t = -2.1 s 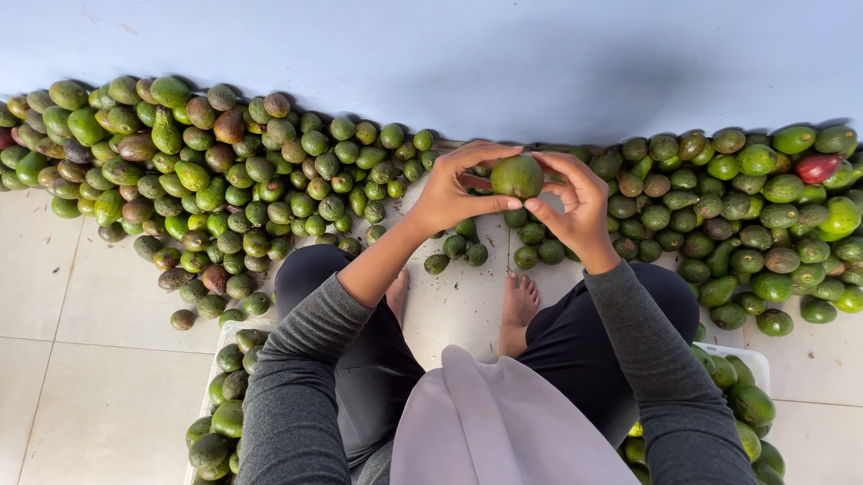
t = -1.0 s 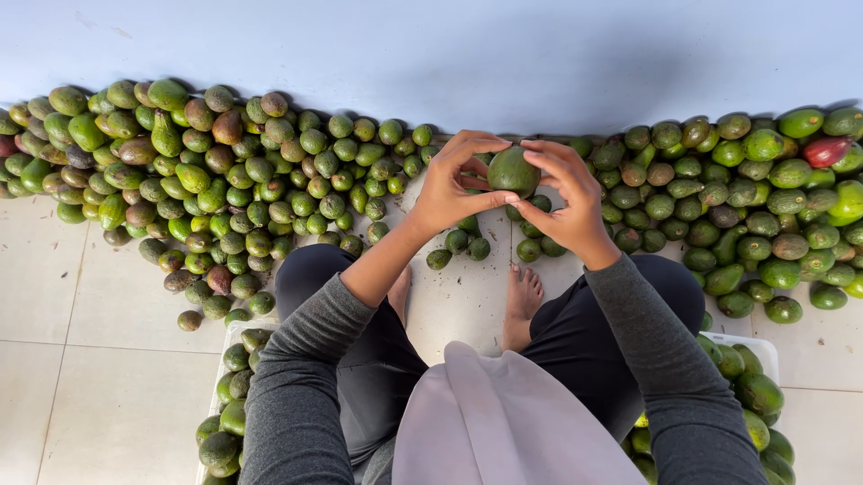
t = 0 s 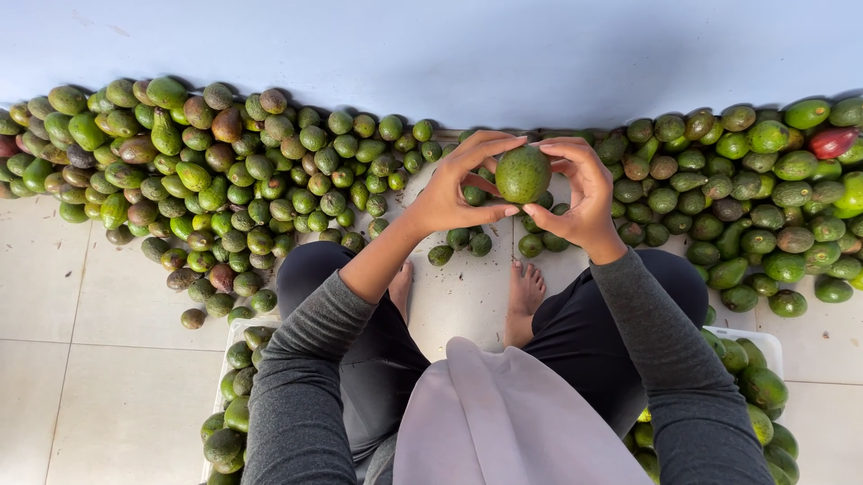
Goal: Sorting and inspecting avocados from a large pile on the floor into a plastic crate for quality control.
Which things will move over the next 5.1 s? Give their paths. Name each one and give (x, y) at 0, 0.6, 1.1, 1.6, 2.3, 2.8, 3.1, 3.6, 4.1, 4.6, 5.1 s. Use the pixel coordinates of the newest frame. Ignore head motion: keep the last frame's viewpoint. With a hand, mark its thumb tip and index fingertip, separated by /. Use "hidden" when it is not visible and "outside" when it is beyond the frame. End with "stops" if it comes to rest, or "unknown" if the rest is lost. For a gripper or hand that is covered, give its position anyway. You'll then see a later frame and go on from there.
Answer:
left hand: (518, 205)/(520, 139) (515, 192)/(509, 152) (518, 212)/(516, 146) (524, 211)/(517, 147) (517, 193)/(505, 154) (523, 199)/(522, 158) (508, 169)/(510, 167) (523, 212)/(529, 147) (523, 200)/(526, 151) (503, 163)/(510, 163) (521, 205)/(525, 152)
right hand: (525, 202)/(545, 147) (524, 193)/(536, 155) (549, 172)/(533, 147) (521, 207)/(530, 148) (513, 196)/(534, 154) (521, 213)/(543, 160) (508, 204)/(527, 167) (528, 216)/(553, 154) (520, 209)/(551, 152) (519, 202)/(545, 153) (520, 214)/(548, 150)

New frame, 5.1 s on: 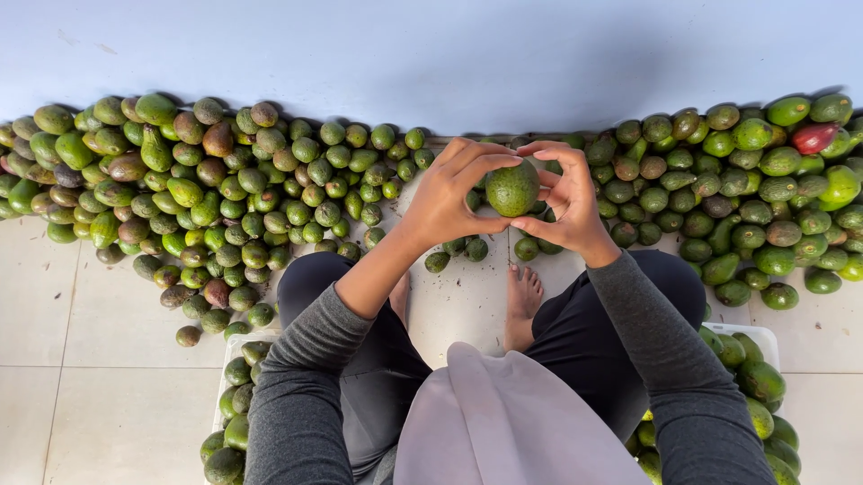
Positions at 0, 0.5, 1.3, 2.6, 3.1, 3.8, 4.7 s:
round green avocado: (512, 187) (518, 189) (548, 168) (737, 367) stops
dark green bumpy avocado: hidden hidden hidden hidden hidden (615, 173) (584, 133)
left hand: (516, 210)/(519, 158) (518, 212)/(526, 162) (526, 205)/(535, 169) (495, 211)/(513, 185) (485, 212)/(502, 190) (445, 234)/(452, 190) (440, 225)/(446, 184)
right hand: (515, 219)/(541, 155) (517, 222)/(539, 158) (563, 177)/(553, 144) (716, 364)/(737, 349) (777, 321)/(789, 312) (600, 180)/(605, 158) (573, 147)/(588, 123)

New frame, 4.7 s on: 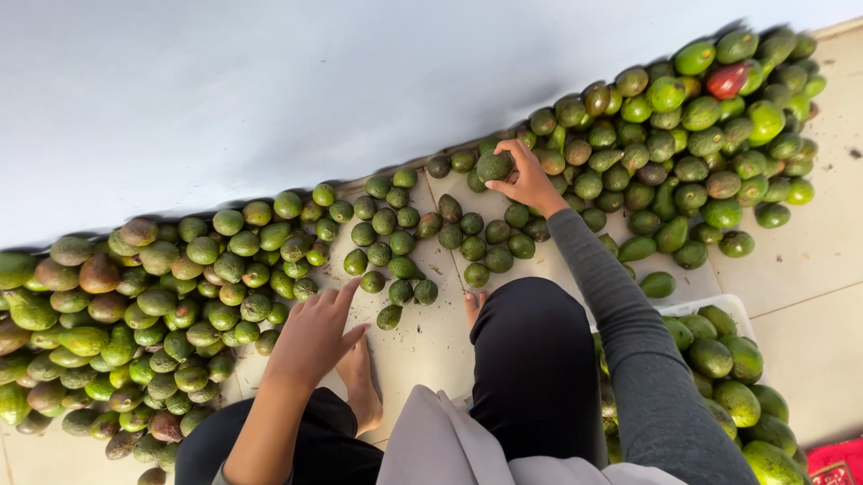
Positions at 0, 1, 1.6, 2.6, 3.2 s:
dark green bumpy avocado: (494, 166) (408, 324) (411, 318) (416, 300) (412, 300)
left hand: (365, 331)/(358, 281) (412, 348)/(398, 289) (418, 346)/(388, 283) (414, 333)/(390, 271) (411, 329)/(387, 280)
right hand: (487, 182)/(494, 154) (408, 344)/(389, 302) (414, 342)/(394, 296) (431, 324)/(426, 265) (428, 319)/(420, 269)

